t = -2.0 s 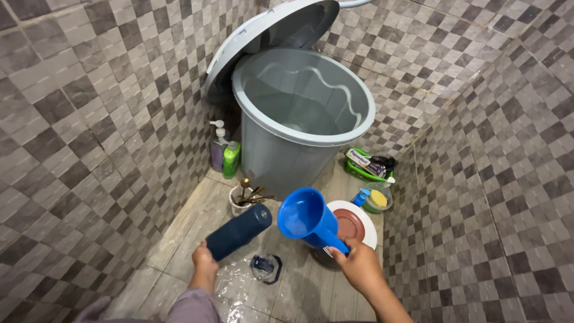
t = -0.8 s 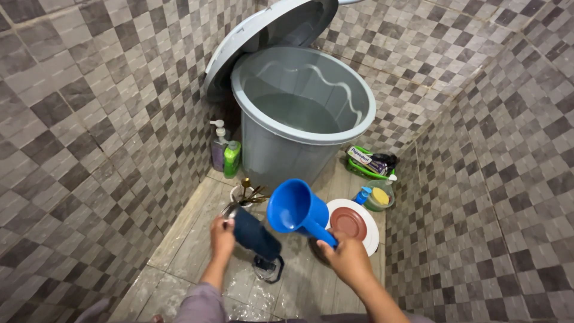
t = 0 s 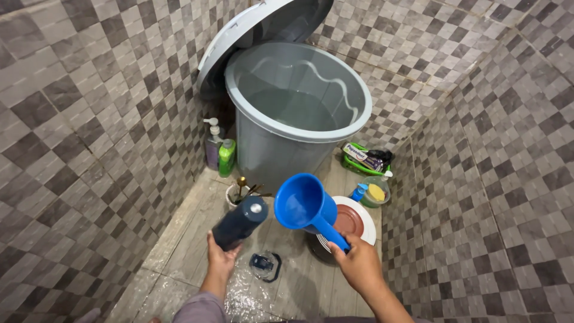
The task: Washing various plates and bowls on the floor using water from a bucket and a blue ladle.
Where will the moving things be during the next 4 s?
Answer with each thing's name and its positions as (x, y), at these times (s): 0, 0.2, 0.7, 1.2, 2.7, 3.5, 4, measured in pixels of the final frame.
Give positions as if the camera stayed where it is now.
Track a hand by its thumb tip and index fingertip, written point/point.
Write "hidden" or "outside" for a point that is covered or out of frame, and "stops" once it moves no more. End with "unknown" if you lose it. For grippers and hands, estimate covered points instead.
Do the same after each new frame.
blue plastic ladle: (307, 206) (305, 207) (290, 209) (286, 209) (297, 191) (328, 181) (344, 186)
dark blue tumbler bottle: (239, 223) (242, 224) (248, 229) (251, 239) (236, 216) (244, 227) (308, 248)
left hand: (207, 232)/(223, 229) (212, 222)/(217, 228) (260, 233)/(243, 234) (235, 224)/(224, 238) (208, 236)/(226, 227) (198, 225)/(214, 220) (309, 257)/(292, 251)
right hand: (329, 244)/(338, 240) (326, 246)/(334, 237) (304, 249)/(310, 234) (301, 250)/(308, 236) (311, 241)/(321, 227) (363, 221)/(362, 216) (378, 228)/(377, 223)

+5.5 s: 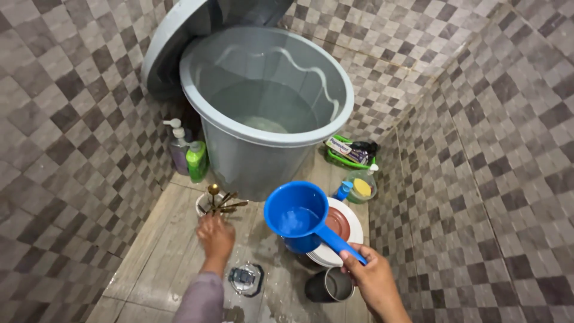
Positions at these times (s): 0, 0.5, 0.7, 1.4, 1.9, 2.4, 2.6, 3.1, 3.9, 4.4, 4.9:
blue plastic ladle: (300, 218) (296, 211) (293, 212) (300, 218) (291, 220) (273, 217) (273, 204) (265, 195) (260, 196) (253, 197) (255, 198)
small white cup: (208, 206) (218, 222) (223, 235) (226, 242) (228, 247) stops
bunch of gold cutlery: (222, 201) (230, 221) (234, 237) (237, 238) (225, 235) (224, 233) (234, 235) (234, 233) (227, 233) (228, 236) (228, 238)
left hand: (226, 224)/(218, 211) (218, 236)/(221, 235) (223, 251)/(226, 248) (239, 244)/(240, 234) (221, 212)/(224, 214) (214, 210)/(224, 213) (232, 209)/(236, 211) (234, 208)/(237, 212) (229, 209)/(233, 208) (228, 216)/(229, 214) (225, 223)/(223, 222)
right hand: (343, 253)/(342, 250) (341, 255)/(329, 244) (330, 272)/(319, 250) (328, 281)/(327, 266) (320, 282)/(320, 265) (289, 286)/(290, 275) (285, 277)/(288, 272) (278, 266)/(281, 258) (273, 264)/(277, 257) stops

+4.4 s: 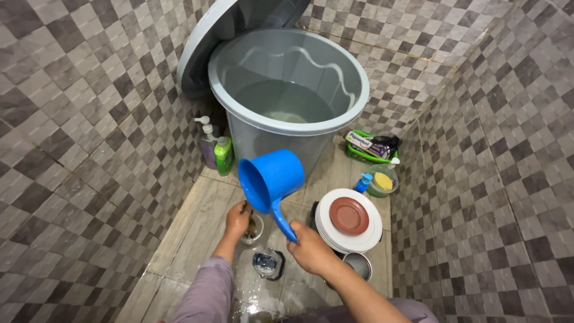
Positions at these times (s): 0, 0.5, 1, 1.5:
blue plastic ladle: (271, 181) (272, 182) (266, 178) (271, 147)
left hand: (250, 205)/(250, 204) (247, 210)/(245, 209) (251, 207)/(251, 207) (222, 205)/(224, 200)
right hand: (289, 243)/(292, 237) (290, 242)/(294, 238) (290, 246)/(292, 240) (288, 223)/(298, 220)

